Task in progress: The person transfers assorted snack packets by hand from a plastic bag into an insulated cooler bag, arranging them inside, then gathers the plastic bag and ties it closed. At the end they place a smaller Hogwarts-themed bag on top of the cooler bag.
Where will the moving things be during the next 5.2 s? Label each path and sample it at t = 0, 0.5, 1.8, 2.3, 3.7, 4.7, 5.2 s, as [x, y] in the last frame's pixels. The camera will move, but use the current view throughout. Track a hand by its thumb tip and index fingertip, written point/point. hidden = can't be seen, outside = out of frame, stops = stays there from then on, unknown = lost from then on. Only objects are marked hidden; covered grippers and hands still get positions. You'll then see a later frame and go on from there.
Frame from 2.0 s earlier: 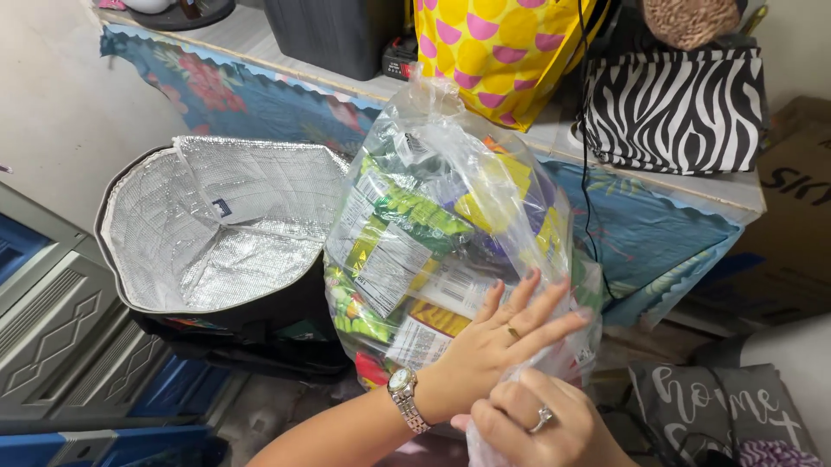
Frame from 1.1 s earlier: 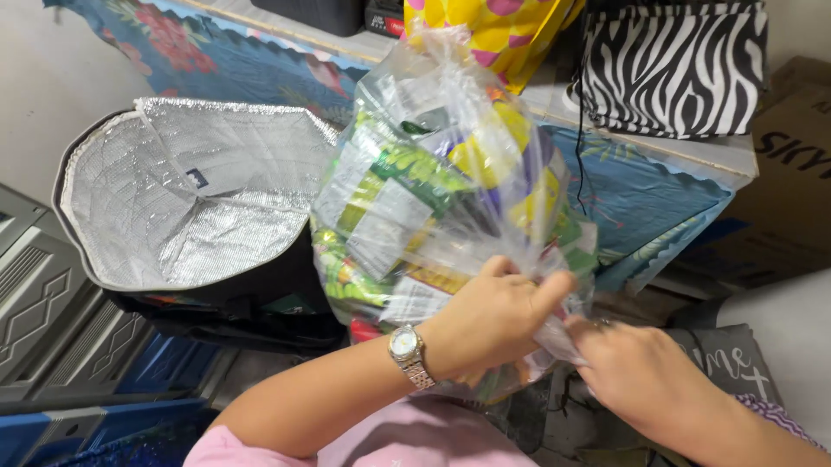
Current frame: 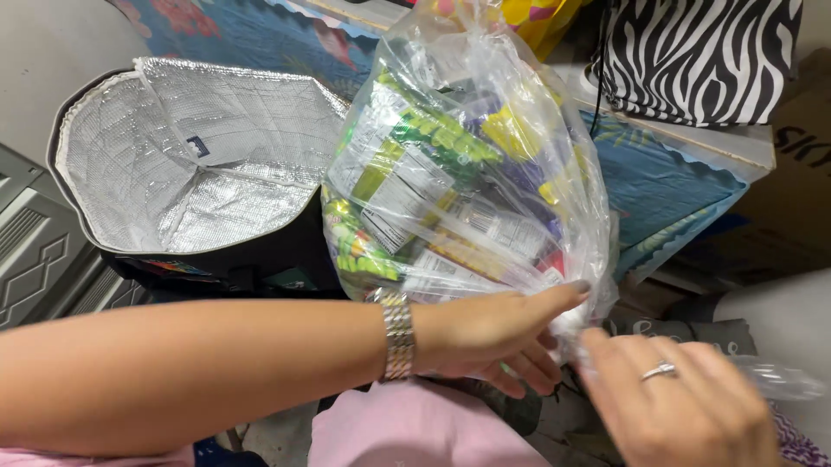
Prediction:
clear plastic bag of snack packets: [465, 182] [466, 194] [463, 191] [463, 196] [459, 186] [461, 194] [458, 204]
left hand: [577, 299]/[555, 348] [492, 310]/[488, 298] [476, 292]/[482, 268] [470, 308]/[477, 293] [479, 321]/[469, 280] [519, 341]/[539, 305] [539, 341]/[556, 314]
right hand: [579, 369]/[585, 343] [493, 376]/[501, 348] [557, 288]/[553, 289] [542, 240]/[540, 230] [492, 328]/[523, 312] [529, 337]/[515, 338] [558, 367]/[548, 362]

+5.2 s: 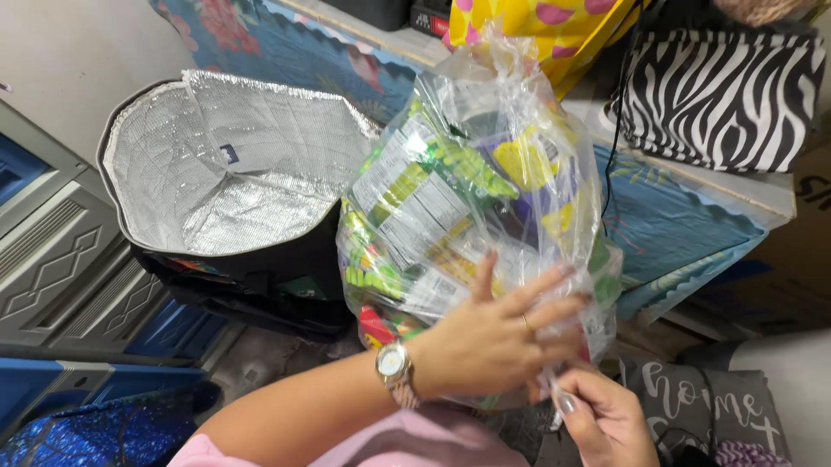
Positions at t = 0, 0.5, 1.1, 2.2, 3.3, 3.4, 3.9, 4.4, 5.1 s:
clear plastic bag of snack packets: [478, 227] [482, 223] [475, 282] [485, 308] [477, 333] [474, 331] [509, 301] [484, 271] [484, 271]
left hand: [550, 368]/[568, 343] [549, 344]/[586, 310] [425, 98]/[441, 85] [418, 161]/[488, 117] [478, 159]/[495, 162] [477, 167]/[488, 167] [342, 144]/[367, 67] [77, 173]/[70, 144] [200, 79]/[203, 95]
right hand: [567, 399]/[557, 393] [567, 426]/[568, 435] [590, 427]/[625, 423] [453, 89]/[457, 74] [449, 213]/[504, 128] [447, 207]/[501, 124] [429, 216]/[442, 163] [247, 282]/[263, 242] [252, 309]/[258, 287]

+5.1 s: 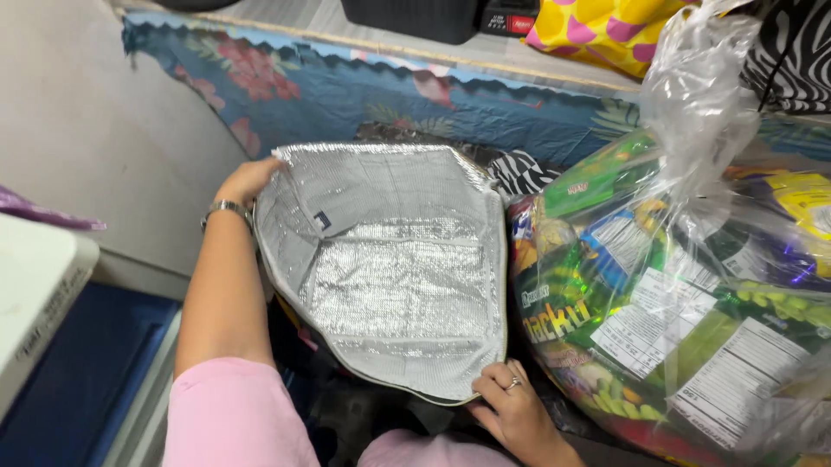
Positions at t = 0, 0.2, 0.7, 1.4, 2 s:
foil-lined Hogwarts cooler bag: [383, 272] [382, 267] [342, 237] [352, 209] [376, 186]
left hand: [279, 157]/[279, 170] [288, 157]/[297, 167] [263, 108]/[271, 82] [303, 251]/[294, 225] [346, 233]/[350, 194]
right hand: [474, 405]/[476, 384] [474, 372]/[482, 357] [447, 251]/[467, 260] [428, 247]/[437, 218] [393, 206]/[411, 193]

